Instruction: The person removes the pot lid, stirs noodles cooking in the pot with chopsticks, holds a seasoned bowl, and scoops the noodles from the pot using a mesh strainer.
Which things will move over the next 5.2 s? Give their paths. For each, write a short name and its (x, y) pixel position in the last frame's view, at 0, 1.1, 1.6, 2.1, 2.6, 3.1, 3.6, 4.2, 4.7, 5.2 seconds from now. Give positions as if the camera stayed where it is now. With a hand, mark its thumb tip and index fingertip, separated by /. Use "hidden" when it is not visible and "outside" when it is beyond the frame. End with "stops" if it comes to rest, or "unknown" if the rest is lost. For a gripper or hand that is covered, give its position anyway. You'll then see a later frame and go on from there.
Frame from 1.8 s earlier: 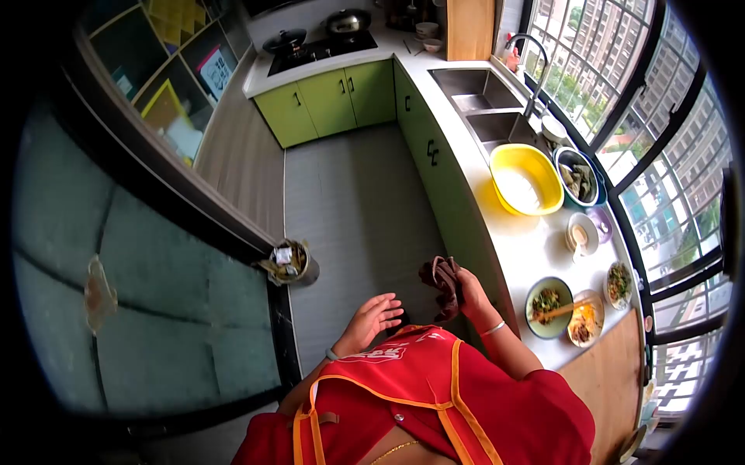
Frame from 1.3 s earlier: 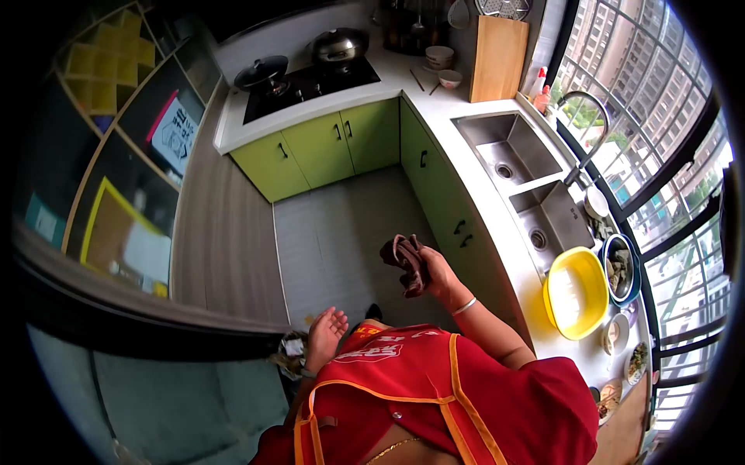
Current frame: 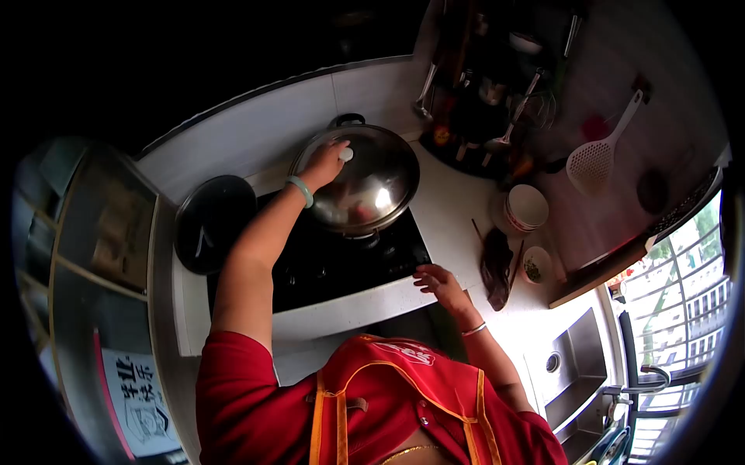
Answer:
domed steel pot lid: (356, 177) (489, 256) (563, 402) (574, 433) (580, 436) (578, 435) (584, 453) stops
left hand: (342, 159)/(346, 143) (497, 243)/(508, 229) (578, 405)/(589, 397) (584, 436)/(591, 432) (587, 440)/(592, 438) (585, 438)/(589, 437) (585, 456)/(592, 454) unknown
right hand: (424, 274)/(418, 268) (503, 375)/(497, 364) outside outside outside outside outside unknown

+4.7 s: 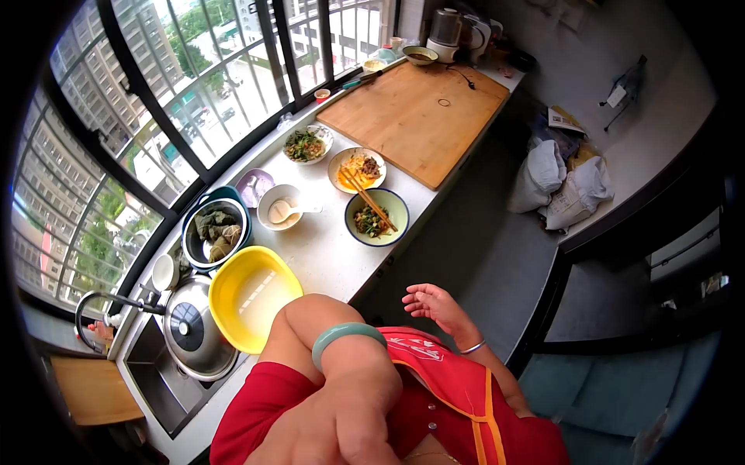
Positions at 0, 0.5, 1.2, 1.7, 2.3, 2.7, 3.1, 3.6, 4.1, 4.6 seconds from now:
left hand: outside (575, 187)/(567, 197) (560, 108)/(559, 106) (534, 87)/(533, 88) (520, 68)/(518, 67) (514, 59)/(513, 58) (511, 63)/(509, 63) (525, 97)/(526, 99) (540, 130)/(540, 130) (633, 92)/(637, 83)
right hand: (419, 293)/(409, 291) (473, 225)/(463, 226) (538, 155)/(530, 155) (536, 105)/(531, 107) (522, 77)/(518, 80) (510, 65)/(508, 67) (496, 70)/(492, 74) (466, 89)/(460, 87) (456, 105)/(447, 106) (467, 192)/(459, 201)

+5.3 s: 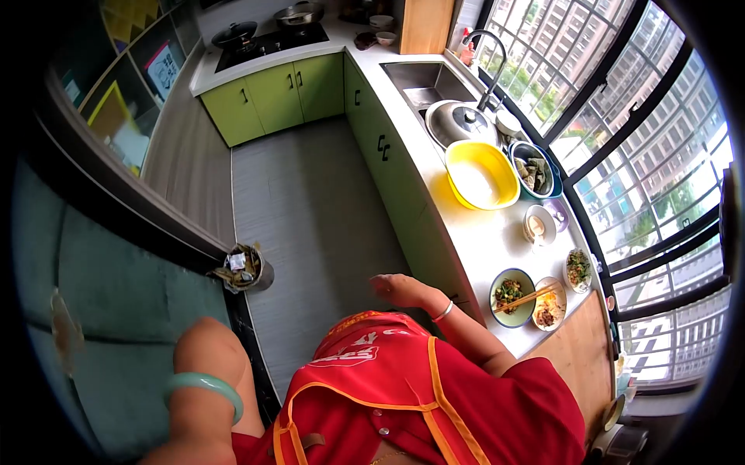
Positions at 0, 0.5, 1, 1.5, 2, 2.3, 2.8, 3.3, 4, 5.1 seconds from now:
dark brown cloth: (365, 40) (365, 40) (365, 40) (365, 40) (365, 40) (365, 40) (360, 34) (380, 28) (425, 38) hidden
pair of wooden chopsticks: hidden hidden hidden (358, 35) (358, 35) (358, 35) (358, 35) (358, 35) (369, 43) (333, 10)

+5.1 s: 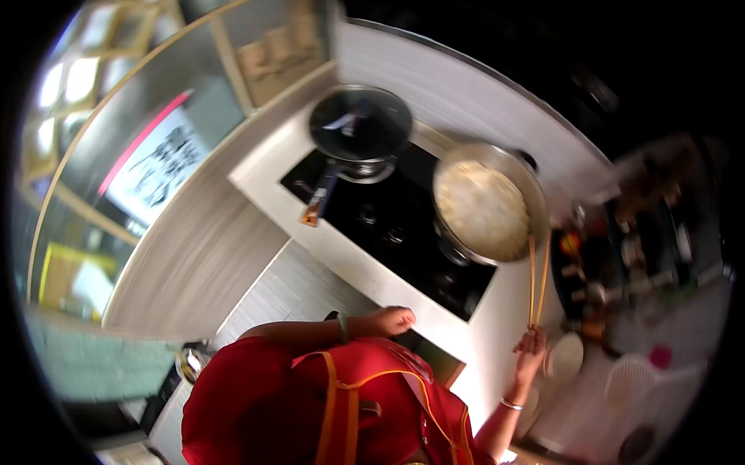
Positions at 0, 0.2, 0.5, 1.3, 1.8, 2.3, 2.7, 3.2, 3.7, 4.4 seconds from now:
pair of wooden chopsticks: (538, 285) (496, 254) (477, 218) (509, 253) (521, 232) (473, 215) (507, 254) (489, 241) (493, 202) (489, 174)
left hand: (410, 326)/(413, 322) (408, 329)/(413, 326) (394, 294)/(400, 290) (407, 270)/(412, 270) (401, 270)/(406, 270) (392, 274)/(396, 273) (400, 281)/(404, 281) (395, 277)/(399, 277) (388, 267)/(391, 267) (384, 263)/(388, 265)
right hand: (530, 330)/(526, 327) (523, 273)/(522, 274) (486, 224)/(491, 228) (523, 247)/(527, 257) (521, 232)/(525, 236) (476, 215)/(480, 219) (527, 247)/(529, 251) (486, 229)/(486, 228) (494, 182)/(492, 187) (494, 155)/(492, 158)

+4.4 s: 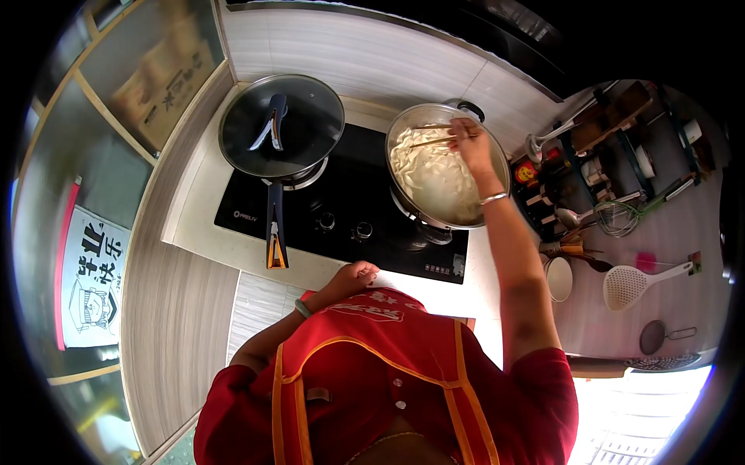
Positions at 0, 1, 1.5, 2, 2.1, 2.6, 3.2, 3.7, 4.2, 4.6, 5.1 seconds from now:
pair of wooden chopsticks: (438, 135) (500, 177) (435, 150) (487, 194) (500, 193) (461, 171) (426, 184) (496, 189) (458, 157) (422, 150) (479, 193)
left hand: (374, 274)/(376, 271) (370, 270)/(372, 270) (361, 262)/(362, 260) (369, 268)/(371, 266) (368, 268)/(370, 266) (364, 265)/(367, 265) (363, 262)/(364, 262) (360, 265)/(362, 265) stops
right hand: (454, 124)/(450, 126) (514, 164)/(508, 165) (450, 140)/(444, 143) (516, 165)/(505, 177) (523, 168)/(514, 178) (476, 160)/(466, 164) (437, 171)/(433, 176) (510, 164)/(506, 168) (482, 147)/(474, 151) (434, 140)/(431, 142) (504, 173)/(498, 179)

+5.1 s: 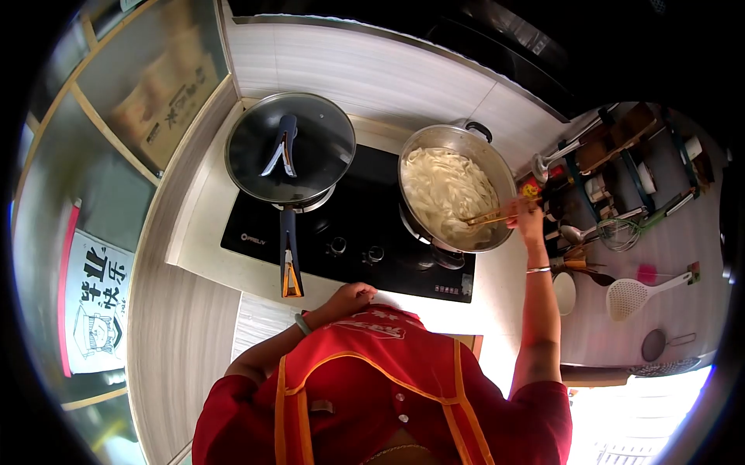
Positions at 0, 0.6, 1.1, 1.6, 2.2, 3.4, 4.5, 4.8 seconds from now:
pair of wooden chopsticks: (490, 217) (465, 170) (458, 214) (500, 200) (461, 200) (472, 167) (512, 419) outside
left hand: (372, 295)/(374, 292) (359, 307)/(362, 303) (370, 304)/(373, 300) (371, 306)/(374, 302) (371, 306)/(374, 302) (362, 319)/(355, 315) (420, 421)/(420, 415) outside/(420, 463)
right hand: (515, 197)/(509, 203) (479, 164)/(473, 166) (478, 187)/(469, 199) (517, 190)/(512, 190) (486, 183)/(477, 189) (481, 158)/(475, 162) (516, 437)/(515, 428) outside

